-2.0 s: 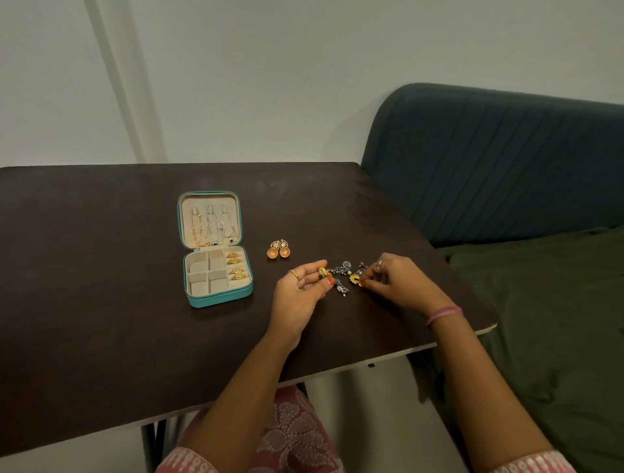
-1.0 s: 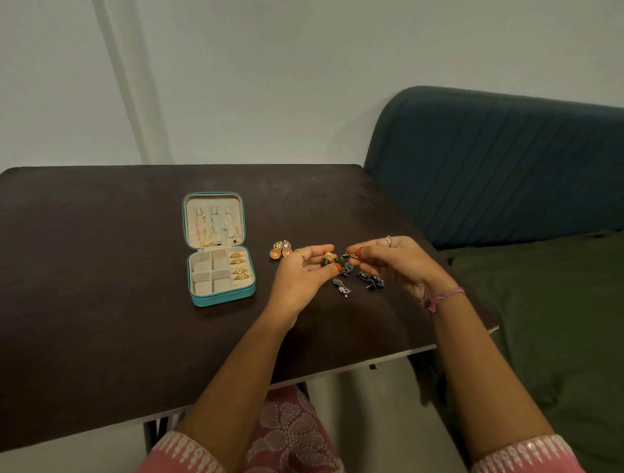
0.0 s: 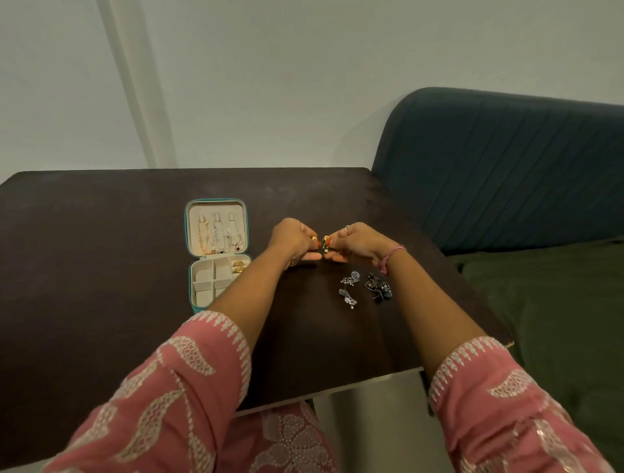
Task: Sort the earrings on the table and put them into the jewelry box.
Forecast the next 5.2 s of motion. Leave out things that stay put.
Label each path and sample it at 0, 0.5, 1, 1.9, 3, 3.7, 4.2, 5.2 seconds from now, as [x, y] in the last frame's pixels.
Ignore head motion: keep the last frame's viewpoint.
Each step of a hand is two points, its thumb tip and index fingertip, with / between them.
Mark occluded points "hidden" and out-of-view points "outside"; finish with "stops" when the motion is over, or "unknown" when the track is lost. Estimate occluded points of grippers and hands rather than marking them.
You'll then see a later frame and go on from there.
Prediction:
long dark silver dangle earring: [350, 279] [350, 279] [350, 279] [352, 258] [344, 257] [337, 261] [338, 264] [333, 261]
silver beaded jhumka earring: hidden hidden hidden hidden hidden [396, 290] [386, 279] [361, 294]
left hand: [317, 245]/[318, 242] [321, 236]/[304, 235] [318, 249]/[312, 242] [332, 245]/[345, 234] [345, 233]/[348, 230] [342, 240]/[348, 232] [349, 247]/[348, 235] [341, 251]/[343, 235]
right hand: [330, 244]/[324, 247] [326, 251]/[324, 253] [351, 247]/[345, 246] [360, 248]/[359, 238] [381, 296]/[382, 291] [403, 279]/[396, 272] [393, 271]/[386, 262] [383, 290]/[381, 289]

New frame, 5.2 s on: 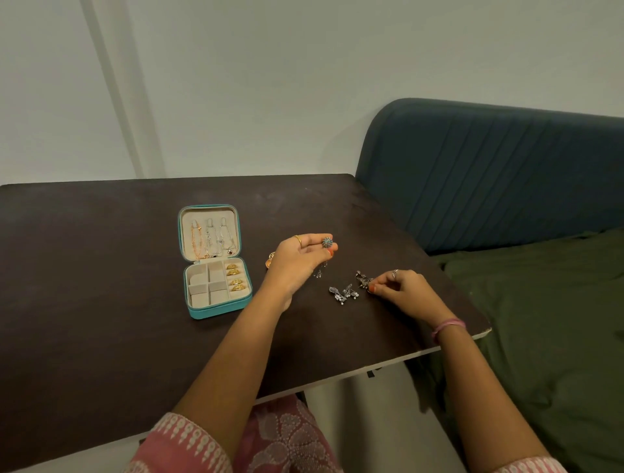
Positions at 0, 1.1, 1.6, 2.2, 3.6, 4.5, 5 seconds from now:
long dark silver dangle earring: [323, 260] [295, 229] [277, 219] [268, 236] [262, 245] stops
long dark silver dangle earring: [365, 283] [346, 235] [316, 230] [277, 233] [273, 242] stops
small triangular earring: hidden [363, 284] [363, 284] [363, 284] [363, 284] [369, 288] [393, 274]
left hand: [330, 252]/[331, 237] [305, 209]/[309, 203] [284, 204]/[288, 199] [268, 222]/[272, 223] [321, 245]/[327, 244] [332, 265]/[339, 260] [368, 269]/[348, 266]
right hand: [371, 288]/[368, 287] [354, 216]/[348, 212] [320, 210]/[315, 211] [283, 213]/[280, 214] [349, 239]/[342, 232] [372, 289]/[367, 283] [393, 276]/[395, 263]

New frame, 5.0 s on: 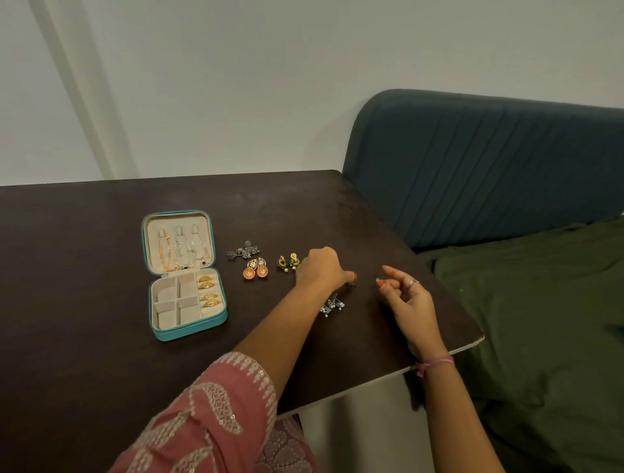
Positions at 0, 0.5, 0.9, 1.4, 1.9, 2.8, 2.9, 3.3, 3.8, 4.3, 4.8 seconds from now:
silver beaded jhumka earring: [326, 309] [326, 309] [326, 309] [326, 309] [326, 309] [326, 309] [326, 309] [325, 308] [329, 273] [319, 244] [312, 245]
silver beaded jhumka earring: [336, 302] [336, 302] [336, 302] [336, 302] [336, 302] [336, 302] [336, 302] [335, 305] [342, 278] [332, 250] [328, 248]
small triangular earring: [379, 282] [379, 283] [359, 272] [299, 241] [287, 247] stops
small triangular earring: [352, 283] [325, 268] [302, 255] [274, 239] [282, 248] stops
left hand: [354, 274]/[333, 271] [349, 279]/[343, 275] [321, 241]/[321, 230] [268, 233]/[274, 230] [279, 239]/[278, 236] [312, 282]/[304, 285] [315, 282]/[305, 288] [319, 290]/[314, 293] [327, 269]/[328, 268] [314, 236]/[318, 230] [322, 220]/[316, 213]
right hand: [381, 283]/[382, 268] [382, 283]/[378, 272] [363, 275]/[361, 263] [306, 239]/[300, 233] [288, 242]/[281, 236] [344, 284]/[339, 282] [339, 288]/[338, 288] [338, 296]/[336, 302] [351, 265]/[344, 259] [347, 229]/[338, 222] [339, 223]/[332, 216]

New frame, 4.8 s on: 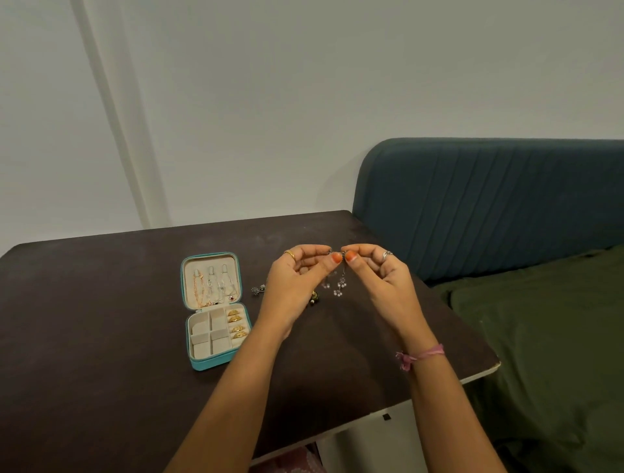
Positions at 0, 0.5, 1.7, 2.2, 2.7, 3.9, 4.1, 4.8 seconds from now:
green and gold earring: [301, 296] [301, 296] [301, 296] [301, 296] hidden [306, 298] [304, 285] [242, 255]
green and gold earring: [314, 297] [314, 297] [314, 297] [314, 297] hidden [316, 297] [318, 284] [282, 250]
silver beaded jhumka earring: [328, 276] [304, 274] [284, 329] stops
silver beaded jhumka earring: [341, 278] [329, 278] [291, 325] stops
left hand: [335, 254]/[330, 248] [306, 254]/[311, 244] [276, 309]/[275, 312] [278, 315]/[276, 310] [257, 278]/[265, 282] [305, 291]/[298, 289] [302, 279]/[304, 276] [241, 251]/[247, 242]
right hand: [350, 256]/[343, 250] [331, 259]/[324, 254] [294, 315]/[288, 315] [294, 315]/[288, 315] [300, 298]/[293, 296] [314, 288]/[311, 289] [321, 277]/[315, 275] [286, 247]/[278, 236]

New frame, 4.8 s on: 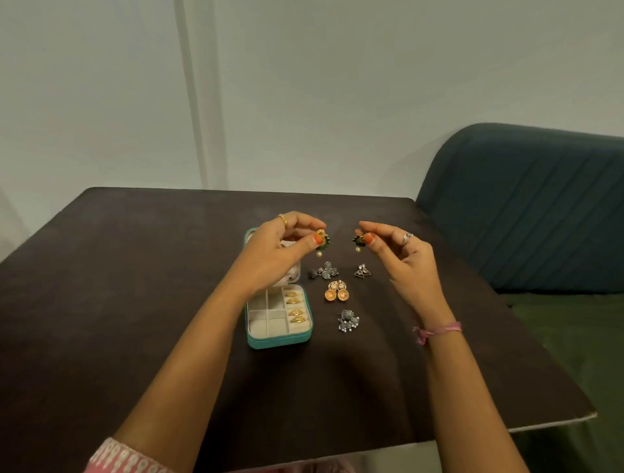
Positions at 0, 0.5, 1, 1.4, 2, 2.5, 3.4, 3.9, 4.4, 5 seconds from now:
green and gold earring: [322, 240] [260, 284] [262, 300] [256, 302] stops
green and gold earring: [360, 240] [301, 259] [291, 275] [274, 291] [259, 295] [250, 299] [257, 300] stops
left hand: [319, 235]/[326, 226] [258, 282]/[261, 267] [257, 292]/[259, 277] [251, 291]/[252, 284] [233, 284]/[237, 278] [235, 286]/[238, 279] [231, 284]/[234, 277] [285, 265]/[292, 260] [333, 275]/[325, 276] [331, 276]/[331, 278]
right hand: [367, 237]/[360, 223] [309, 259]/[302, 241] [300, 275]/[291, 258] [280, 286]/[271, 274] [258, 289]/[252, 282] [255, 292]/[245, 288] [272, 280]/[265, 274] [350, 271]/[345, 265] [343, 280]/[339, 284] [346, 285]/[341, 287]

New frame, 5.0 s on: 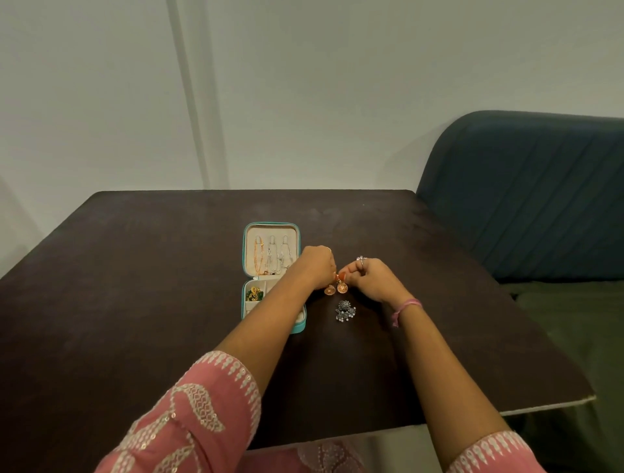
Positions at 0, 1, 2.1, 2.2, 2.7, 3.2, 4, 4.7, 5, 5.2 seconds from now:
peach drop earring: [330, 288] [251, 304] [252, 320] stops
peach drop earring: [342, 285] [287, 282] [255, 303] [250, 304] [253, 309] [253, 311] stops
left hand: [328, 269]/[329, 271] [255, 289]/[254, 279] [242, 310]/[250, 303] [237, 309]/[248, 303] [236, 309]/[247, 299] [232, 310]/[248, 299] [228, 309]/[247, 303] [318, 295]/[328, 290] [336, 296]/[339, 292] [337, 310]/[338, 301]
right hand: [344, 277]/[339, 279] [297, 269]/[291, 258] [267, 289]/[254, 284] [265, 293]/[253, 288] [264, 300]/[257, 294] [259, 310]/[249, 305] [273, 314]/[253, 313] [370, 294]/[364, 289] [360, 300]/[356, 301] [352, 301]/[351, 300]

